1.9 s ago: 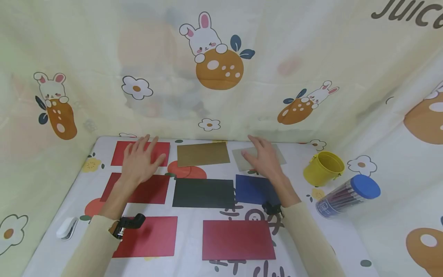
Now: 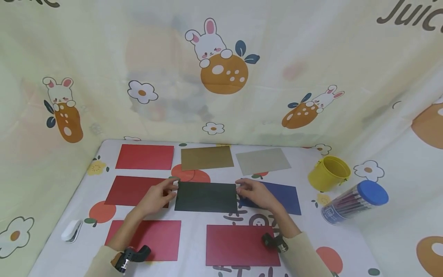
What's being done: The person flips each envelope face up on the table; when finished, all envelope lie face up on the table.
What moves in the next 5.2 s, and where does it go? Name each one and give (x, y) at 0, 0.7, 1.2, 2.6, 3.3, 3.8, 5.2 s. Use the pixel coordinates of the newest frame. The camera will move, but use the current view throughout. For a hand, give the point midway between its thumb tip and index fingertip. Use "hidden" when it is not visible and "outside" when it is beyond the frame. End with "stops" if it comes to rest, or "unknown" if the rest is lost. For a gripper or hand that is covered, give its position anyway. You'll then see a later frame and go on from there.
dark green envelope: (206, 197) (205, 193) (205, 187) (206, 178) (207, 184) (206, 186) (206, 190)

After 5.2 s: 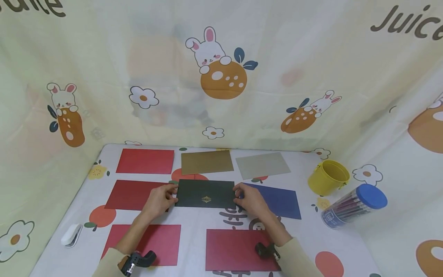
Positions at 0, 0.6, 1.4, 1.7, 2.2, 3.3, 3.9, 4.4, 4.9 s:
left hand: (187, 191) (188, 172) (192, 165) (192, 164) (190, 160) (186, 152) (187, 157) (190, 164) (191, 165)
right hand: (240, 193) (244, 170) (240, 161) (240, 161) (241, 159) (243, 153) (243, 156) (242, 160) (241, 163)

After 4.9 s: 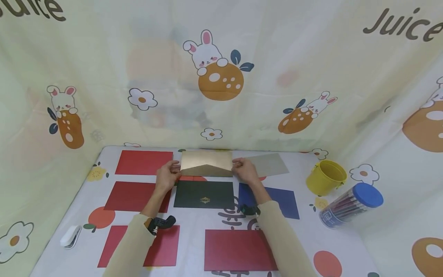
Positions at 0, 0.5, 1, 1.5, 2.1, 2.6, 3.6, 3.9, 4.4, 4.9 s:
left hand: (190, 166) (190, 167) (189, 167) (189, 167) (191, 167) (215, 178) (245, 192) (245, 192) (245, 191) (241, 187)
right hand: (240, 164) (238, 167) (238, 167) (238, 167) (246, 164) (269, 176) (299, 194) (299, 194) (300, 193) (296, 189)

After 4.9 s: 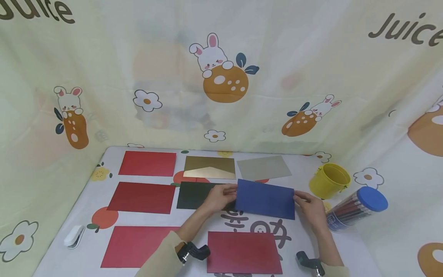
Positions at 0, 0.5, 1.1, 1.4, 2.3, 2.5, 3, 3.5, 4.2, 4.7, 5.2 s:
blue envelope: (266, 199) (246, 195) (211, 193) (206, 194) (208, 195) (208, 195) (208, 189) (209, 182) (211, 180) (212, 182) (217, 183)
left hand: (244, 190) (225, 186) (190, 185) (184, 186) (186, 186) (186, 186) (186, 183) (186, 181) (187, 182) (189, 183) (195, 184)
right hand: (300, 191) (282, 186) (250, 183) (244, 184) (246, 185) (247, 185) (247, 184) (247, 182) (248, 182) (250, 182) (254, 184)

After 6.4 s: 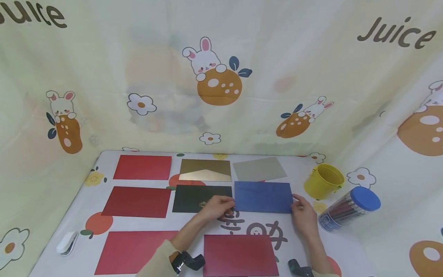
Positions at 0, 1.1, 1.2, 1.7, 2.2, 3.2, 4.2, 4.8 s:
crimson red envelope: (240, 255) (240, 255) (240, 255) (240, 255) (240, 255) (239, 249) (239, 245) (238, 240)
left hand: (242, 200) (231, 201) (224, 202) (202, 221) (205, 228) (205, 225) (205, 225) (203, 218)
right hand: (298, 197) (294, 200) (289, 202) (278, 219) (276, 220) (275, 213) (271, 217) (271, 216)

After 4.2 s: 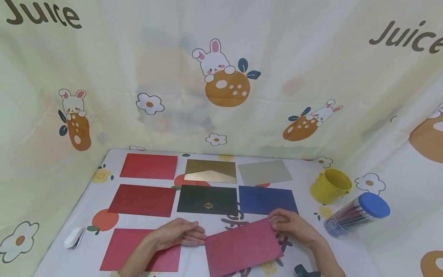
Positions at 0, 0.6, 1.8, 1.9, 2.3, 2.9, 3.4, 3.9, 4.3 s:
crimson red envelope: (243, 247) (242, 242) (234, 221) (234, 219) (231, 208) (230, 201) (228, 212) (228, 216) (228, 229)
left hand: (209, 225) (208, 218) (205, 206) (205, 206) (205, 205) (204, 206) (203, 204) (203, 206) (203, 209)
right hand: (276, 220) (276, 219) (269, 207) (268, 206) (268, 205) (268, 207) (267, 207) (266, 207) (266, 212)

